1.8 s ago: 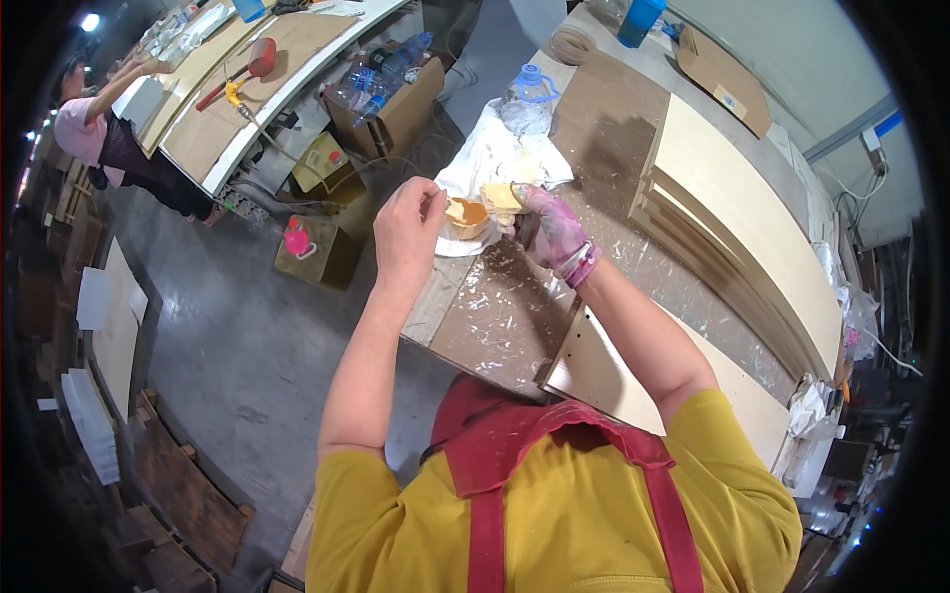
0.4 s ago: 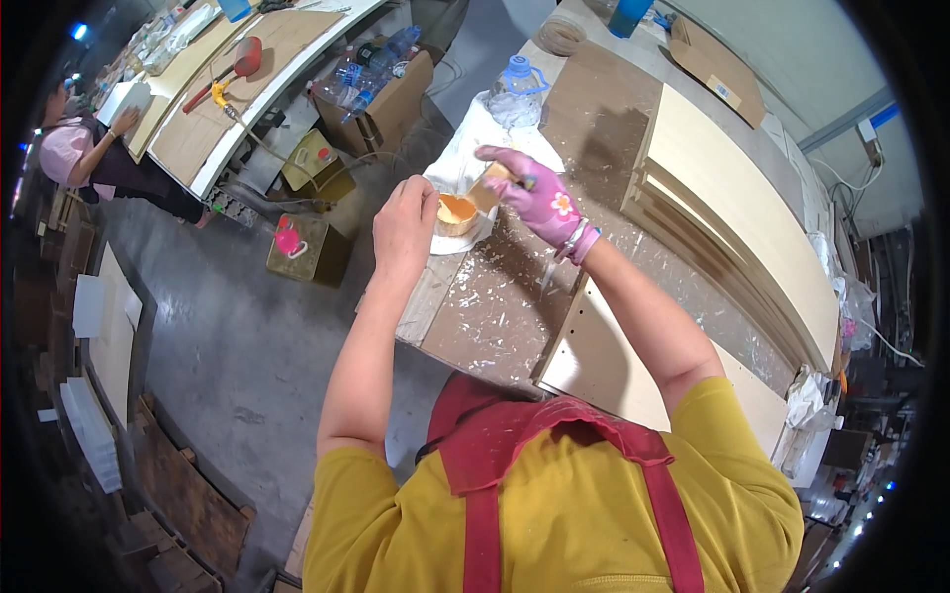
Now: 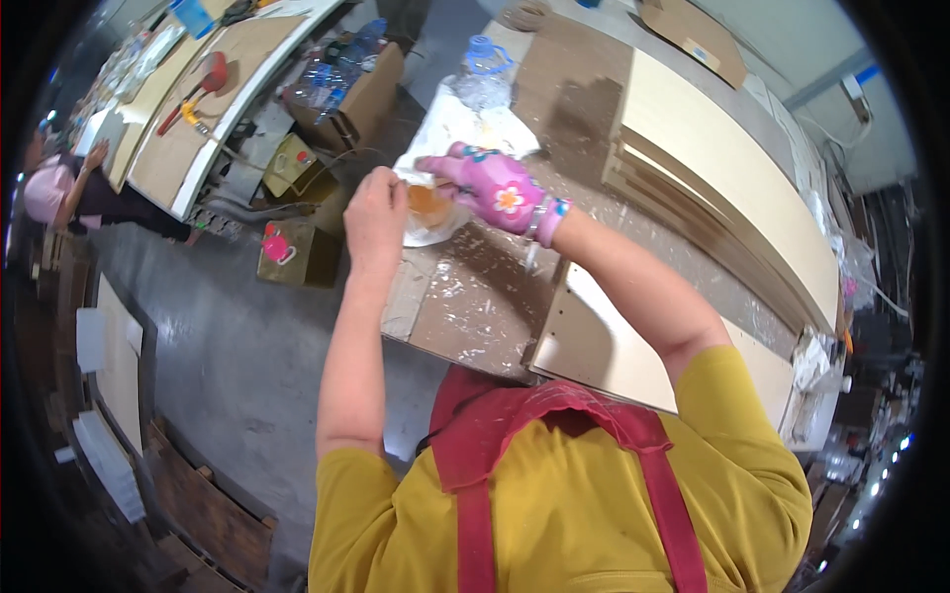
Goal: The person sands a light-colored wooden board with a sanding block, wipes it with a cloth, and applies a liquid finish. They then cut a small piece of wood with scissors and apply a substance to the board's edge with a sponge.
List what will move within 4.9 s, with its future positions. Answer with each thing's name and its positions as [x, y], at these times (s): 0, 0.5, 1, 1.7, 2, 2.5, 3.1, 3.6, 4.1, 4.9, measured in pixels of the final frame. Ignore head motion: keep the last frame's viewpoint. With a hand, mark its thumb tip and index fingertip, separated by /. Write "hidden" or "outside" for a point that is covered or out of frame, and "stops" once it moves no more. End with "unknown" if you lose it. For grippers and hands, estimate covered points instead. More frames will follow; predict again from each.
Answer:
yellow-orange sponge: [445, 187] [633, 229] [604, 216] [589, 216] [605, 221] [654, 249] [727, 292] [760, 309] [797, 346] [782, 440]
left hand: [399, 185]/[390, 186] [438, 194]/[425, 180] [607, 354]/[617, 343] [607, 356]/[615, 344] [605, 356]/[614, 344] [602, 354]/[610, 346] [594, 338]/[603, 331] [663, 376]/[679, 357] [658, 373]/[672, 353] [813, 354]/[820, 340]
right hand: [448, 192]/[421, 168] [649, 217]/[640, 212] [603, 210]/[613, 203] [579, 216]/[591, 210] [601, 226]/[612, 222] [651, 255]/[658, 253] [726, 301]/[728, 298] [757, 323]/[757, 319] [794, 353]/[795, 350] [789, 441]/[786, 435]

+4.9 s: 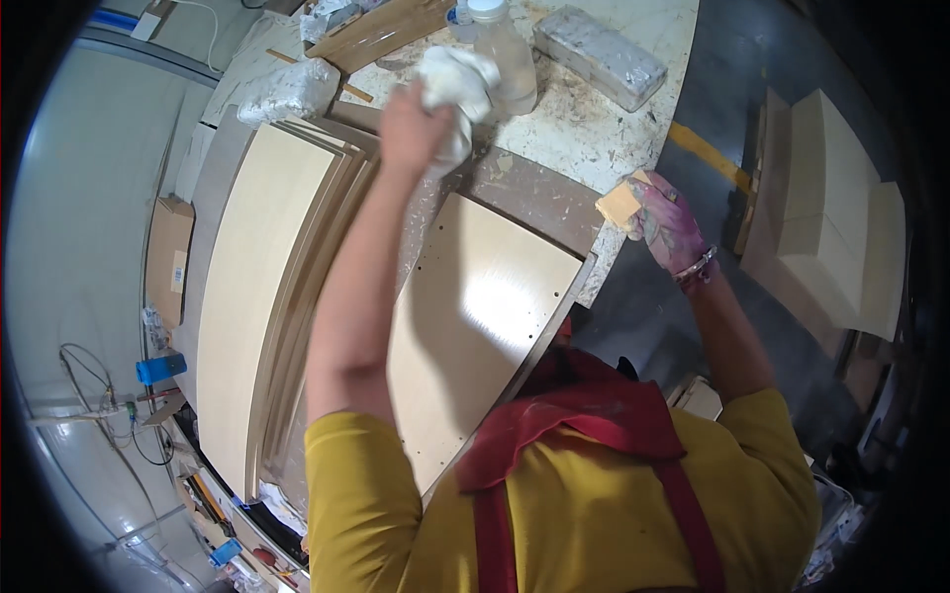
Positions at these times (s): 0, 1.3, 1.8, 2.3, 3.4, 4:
yellow-orange sponge: [622, 203] [485, 160] [450, 169] [452, 172] [458, 166] [545, 212]
crumpled white cloth: [454, 92] [366, 344] [435, 368] [447, 372] [435, 376] [435, 375]
left hand: [448, 110]/[425, 89] [351, 359]/[318, 322] [428, 393]/[399, 359] [453, 393]/[437, 368] [428, 384]/[414, 367] [427, 379]/[412, 364]
right hand: [633, 182]/[617, 185] [476, 154]/[485, 140] [444, 171]/[439, 151] [446, 179]/[443, 155] [448, 172]/[461, 153] [535, 217]/[546, 189]

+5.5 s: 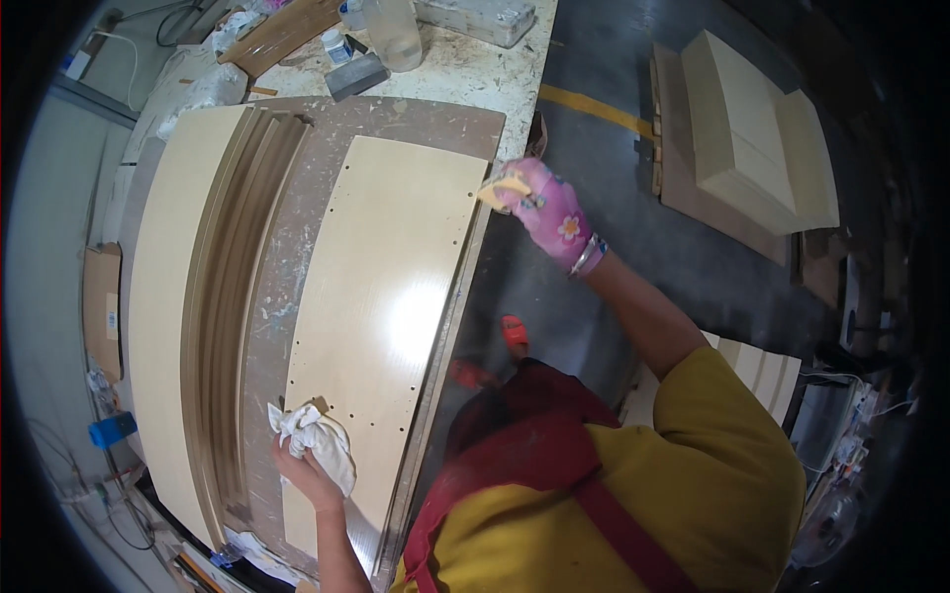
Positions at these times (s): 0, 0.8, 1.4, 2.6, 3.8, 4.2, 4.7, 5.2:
yellow-orange sponge: [502, 191] [500, 164] [509, 162] [496, 192] [520, 182] [488, 228] [490, 206] [511, 156]
right hand: [500, 193]/[510, 170] [504, 173]/[502, 141] [506, 163]/[514, 140] [493, 198]/[498, 173] [518, 183]/[513, 162] [483, 237]/[480, 211] [487, 218]/[485, 198] [503, 159]/[510, 140]

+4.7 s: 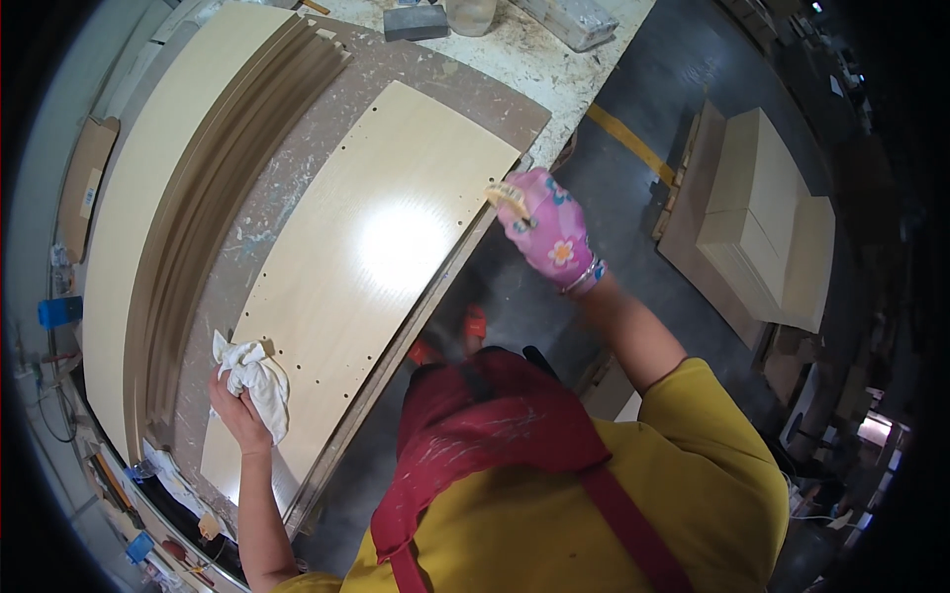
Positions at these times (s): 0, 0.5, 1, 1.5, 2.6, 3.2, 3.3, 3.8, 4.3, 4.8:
yellow-orange sponge: [506, 200] [544, 158] [520, 180] [478, 247] [487, 230] [483, 250] [507, 200] [510, 194] [508, 211] [490, 227]
right hand: [499, 211]/[503, 190] [536, 159]/[549, 142] [508, 185]/[522, 166] [474, 251]/[478, 225] [483, 226]/[493, 197] [472, 257]/[473, 228] [494, 215]/[502, 185] [498, 201]/[511, 179] [500, 209]/[515, 186] [480, 235]/[494, 213]

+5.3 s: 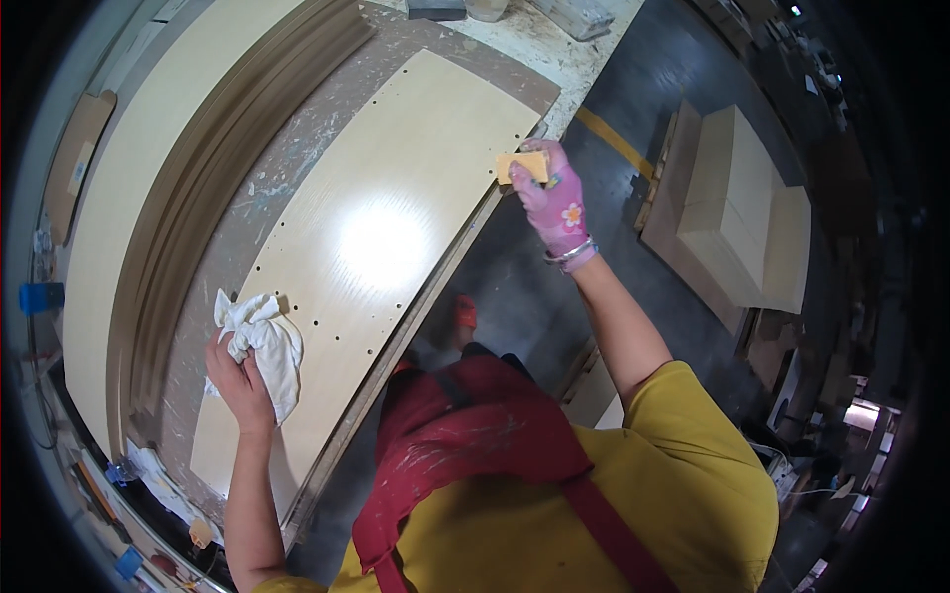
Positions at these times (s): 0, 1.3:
yellow-orange sponge: [522, 168] [481, 236]
right hand: [514, 166]/[525, 149] [473, 234]/[487, 211]

